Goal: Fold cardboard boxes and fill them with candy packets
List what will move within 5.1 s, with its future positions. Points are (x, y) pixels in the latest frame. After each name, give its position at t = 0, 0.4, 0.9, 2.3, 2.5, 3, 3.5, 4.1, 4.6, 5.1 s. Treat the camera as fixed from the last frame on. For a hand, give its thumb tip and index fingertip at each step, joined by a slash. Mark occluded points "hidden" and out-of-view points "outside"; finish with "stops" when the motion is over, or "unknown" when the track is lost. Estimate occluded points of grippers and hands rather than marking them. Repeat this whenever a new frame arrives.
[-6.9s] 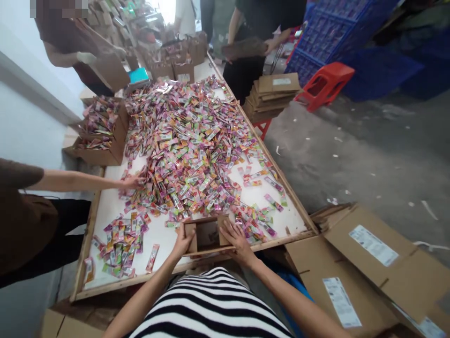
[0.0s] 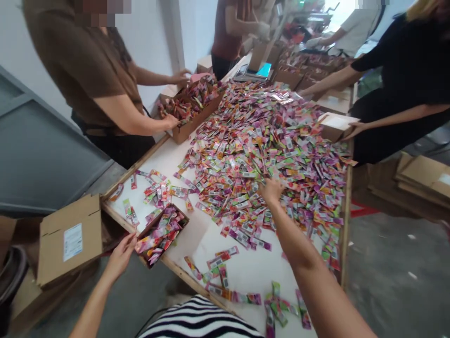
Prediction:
small brown cardboard box: (161, 235) (161, 235) (161, 226) (195, 267) (195, 267) (195, 267) (195, 267) hidden hidden hidden
small brown cardboard box: hidden hidden hidden outside outside (255, 311) (213, 259) (214, 256) (216, 256) (216, 260)
handful of candy packets: (268, 182) (216, 208) (163, 222) hidden hidden hidden hidden hidden hidden hidden
left hand: (139, 236)/(140, 231) (137, 236)/(136, 226) (170, 235)/(168, 236) outside outside (229, 253)/(230, 244) (207, 234)/(210, 225) (195, 246)/(202, 244) (205, 241)/(211, 233) (200, 279)/(205, 244)
right hand: (263, 183)/(266, 180) (215, 212)/(209, 205) (224, 250)/(222, 240) unknown

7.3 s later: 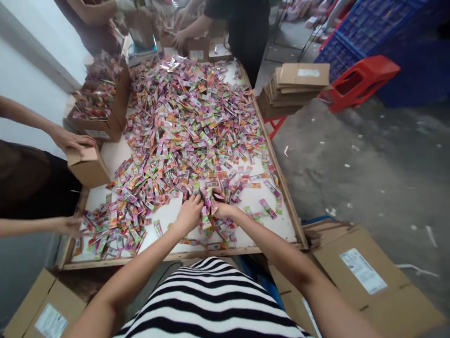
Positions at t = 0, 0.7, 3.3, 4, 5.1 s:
small brown cardboard box: (207, 218) (209, 203) (97, 178) (102, 193) hidden
small brown cardboard box: (299, 300) (299, 300) (299, 300) (299, 300) (331, 306)
bunch of candy packets: (207, 205) (212, 199) (88, 173) (92, 192) hidden
left hand: (198, 215)/(205, 207) (205, 205)/(209, 194) (114, 178)/(121, 179) (156, 210)/(158, 210) (290, 282)/(288, 276)
right hand: (207, 212)/(203, 210) (197, 217)/(197, 215) (223, 219)/(224, 214) (252, 250)/(250, 243) (326, 316)/(322, 327)

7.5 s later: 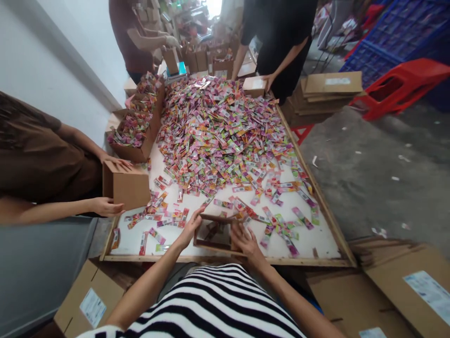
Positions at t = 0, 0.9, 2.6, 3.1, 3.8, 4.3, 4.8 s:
small brown cardboard box: (217, 234) (211, 236) (193, 207) (202, 201) (237, 203) (243, 185) (238, 186)
bunch of candy packets: hidden hidden (225, 174) (226, 190) (227, 214) (239, 182) (233, 185)
left hand: (202, 217)/(204, 211) (201, 240)/(198, 227) (183, 221)/(178, 220) (191, 213)/(193, 207) (225, 222)/(215, 206) (229, 187)/(234, 175) (228, 182)/(226, 181)
right hand: (231, 253)/(228, 233) (226, 226)/(230, 218) (228, 164)/(225, 166) unknown

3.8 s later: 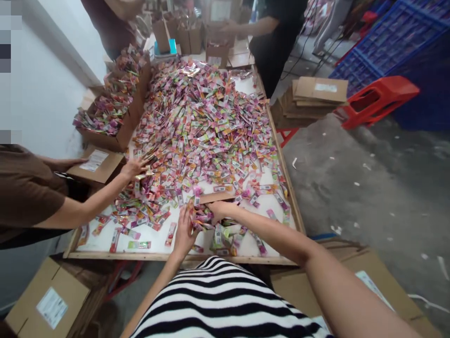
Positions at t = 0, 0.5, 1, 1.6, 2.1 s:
small brown cardboard box: (211, 208) (217, 191) (211, 192) (213, 189) (216, 192)
bunch of candy packets: (202, 216) (218, 184) (212, 186) (214, 184) (216, 185)
left hand: (199, 224)/(190, 207) (207, 188)/(214, 175) (206, 183)/(206, 180) (205, 195)/(205, 199) (214, 194)/(214, 195)
right hand: (216, 225)/(206, 209) (228, 194)/(227, 184) (218, 193)/(217, 188) (224, 192)/(223, 183) (236, 201)/(234, 198)

